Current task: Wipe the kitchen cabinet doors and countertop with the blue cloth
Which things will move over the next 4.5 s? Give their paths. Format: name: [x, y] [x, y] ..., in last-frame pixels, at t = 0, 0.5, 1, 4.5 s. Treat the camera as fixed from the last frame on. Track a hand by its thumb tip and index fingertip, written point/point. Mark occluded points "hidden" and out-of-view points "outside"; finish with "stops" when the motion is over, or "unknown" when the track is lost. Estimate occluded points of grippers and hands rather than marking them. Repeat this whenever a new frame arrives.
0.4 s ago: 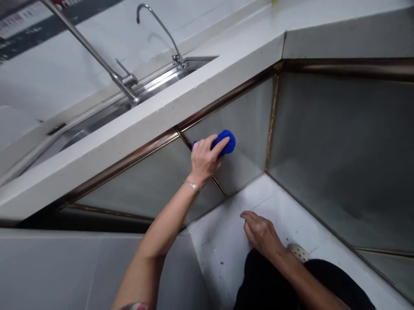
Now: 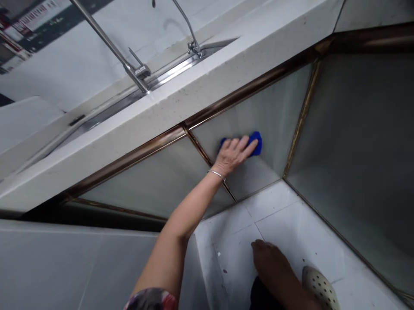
blue cloth: [250, 144] [230, 190] [228, 174] hidden
left hand: [245, 151]/[255, 145] [239, 194]/[243, 194] [226, 173]/[233, 166] unknown
right hand: [265, 259]/[252, 253] [259, 256]/[251, 251] [258, 244]/[253, 238] [280, 244]/[269, 236]

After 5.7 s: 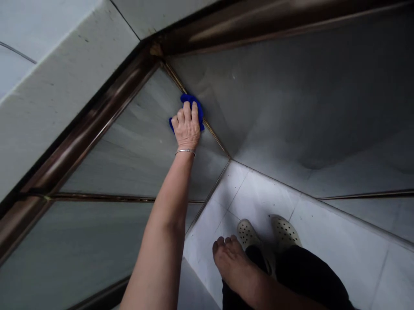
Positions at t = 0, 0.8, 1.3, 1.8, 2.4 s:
blue cloth: [191, 112] [220, 148] [167, 210] [98, 289] outside
left hand: [195, 116]/[197, 104] [216, 142]/[215, 135] unknown
right hand: [220, 263]/[214, 245] [214, 253]/[209, 242] [222, 239]/[218, 236] [229, 227]/[228, 220] [218, 239]/[219, 229]

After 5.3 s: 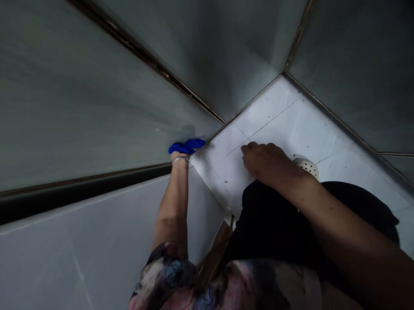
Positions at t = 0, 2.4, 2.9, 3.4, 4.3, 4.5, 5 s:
blue cloth: hidden hidden hidden [202, 124] [74, 92] [72, 96] [147, 99]
right hand: [249, 158]/[249, 158] [266, 159]/[260, 157] [262, 163]/[255, 163] [265, 157]/[259, 156] [271, 151]/[264, 152] [270, 152]/[264, 153] [256, 157]/[253, 158]

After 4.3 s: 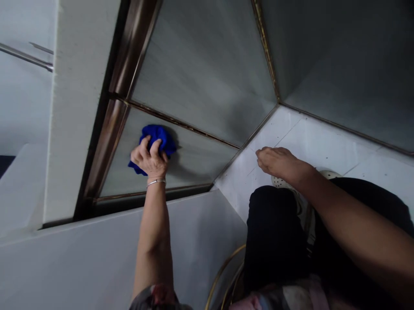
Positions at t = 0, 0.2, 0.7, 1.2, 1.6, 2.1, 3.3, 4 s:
blue cloth: [156, 145] [155, 146] [183, 141] [190, 151] [152, 160] [140, 154] [159, 181] [149, 159]
left hand: [160, 149]/[154, 141] [169, 146]/[160, 139] [194, 141]/[194, 136] [199, 151]/[204, 146] [154, 160]/[157, 152] [144, 153]/[141, 148] [156, 179]/[162, 171] [148, 160]/[147, 152]
right hand: [261, 160]/[260, 163] [262, 161]/[261, 164] [255, 167]/[255, 169] [258, 160]/[258, 162] [260, 160]/[258, 160] [260, 160]/[258, 159] [272, 160]/[272, 156] [269, 168]/[269, 163]

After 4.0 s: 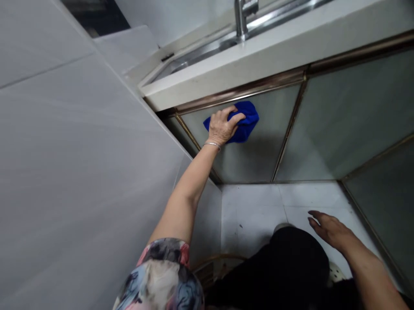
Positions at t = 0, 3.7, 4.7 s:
blue cloth: [237, 121] [274, 180] hidden
left hand: [239, 122]/[239, 115] [288, 168]/[283, 169] outside/[311, 1]
right hand: [309, 218]/[307, 213] [319, 214]/[311, 206] unknown

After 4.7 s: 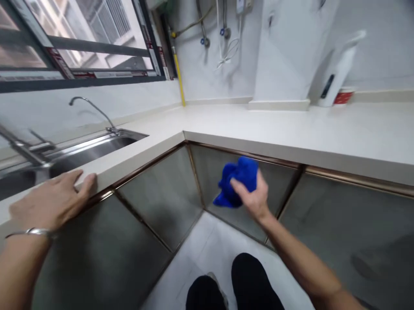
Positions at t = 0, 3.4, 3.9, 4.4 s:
blue cloth: [236, 181] [275, 120] stops

